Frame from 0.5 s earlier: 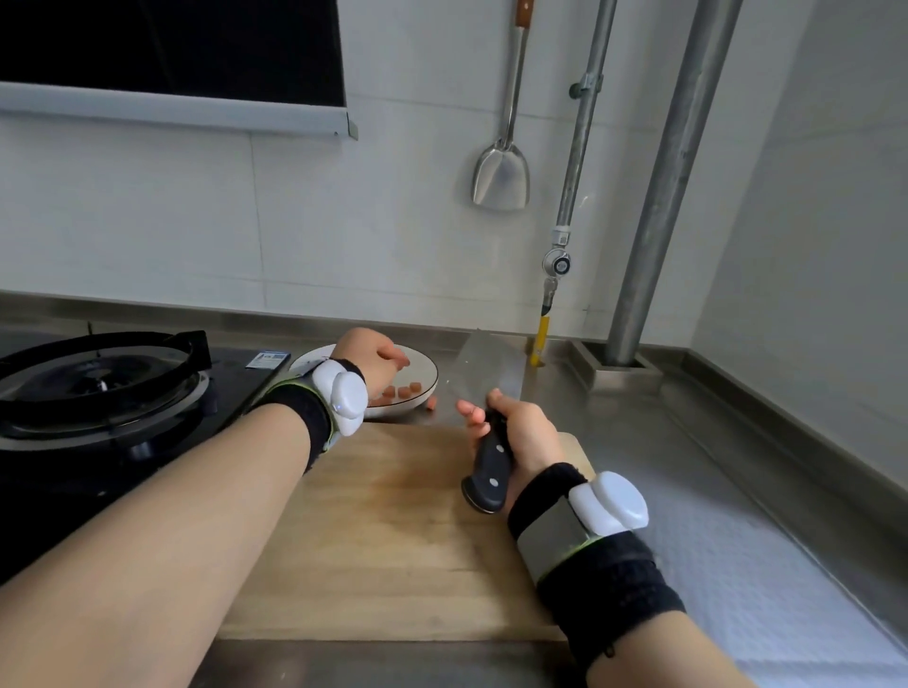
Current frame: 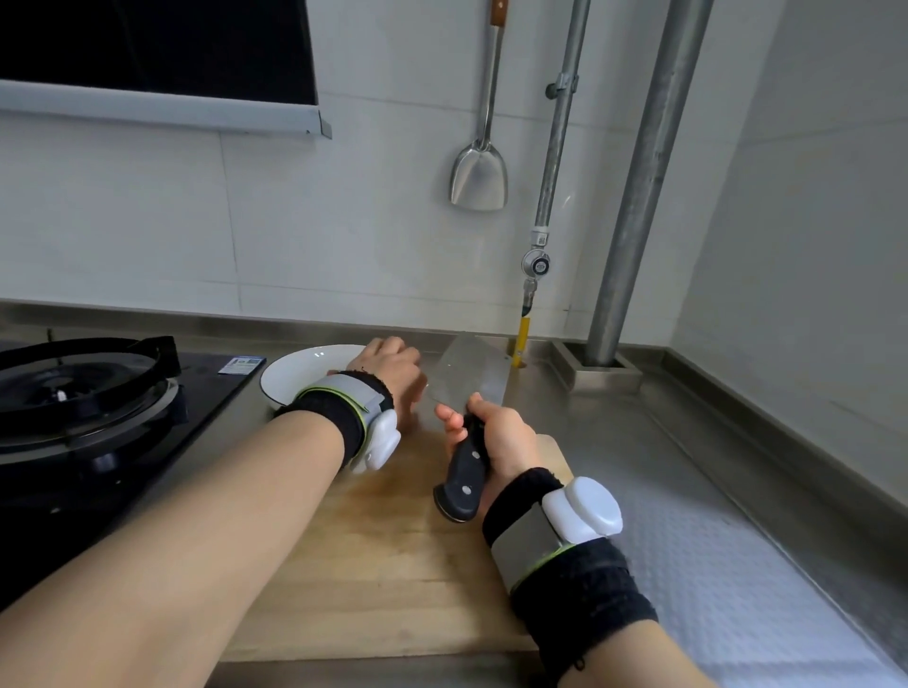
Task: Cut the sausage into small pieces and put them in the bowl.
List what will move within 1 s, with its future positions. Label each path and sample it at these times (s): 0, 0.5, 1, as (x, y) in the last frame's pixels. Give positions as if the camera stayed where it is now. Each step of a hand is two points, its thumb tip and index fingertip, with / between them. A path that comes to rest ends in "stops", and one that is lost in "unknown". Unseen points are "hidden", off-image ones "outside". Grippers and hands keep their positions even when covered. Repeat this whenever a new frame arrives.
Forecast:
left hand: (414, 415)/(407, 400) (404, 378)/(409, 388) (331, 380)/(348, 378)
right hand: (464, 398)/(458, 408) (462, 402)/(458, 411) (451, 413)/(445, 424)

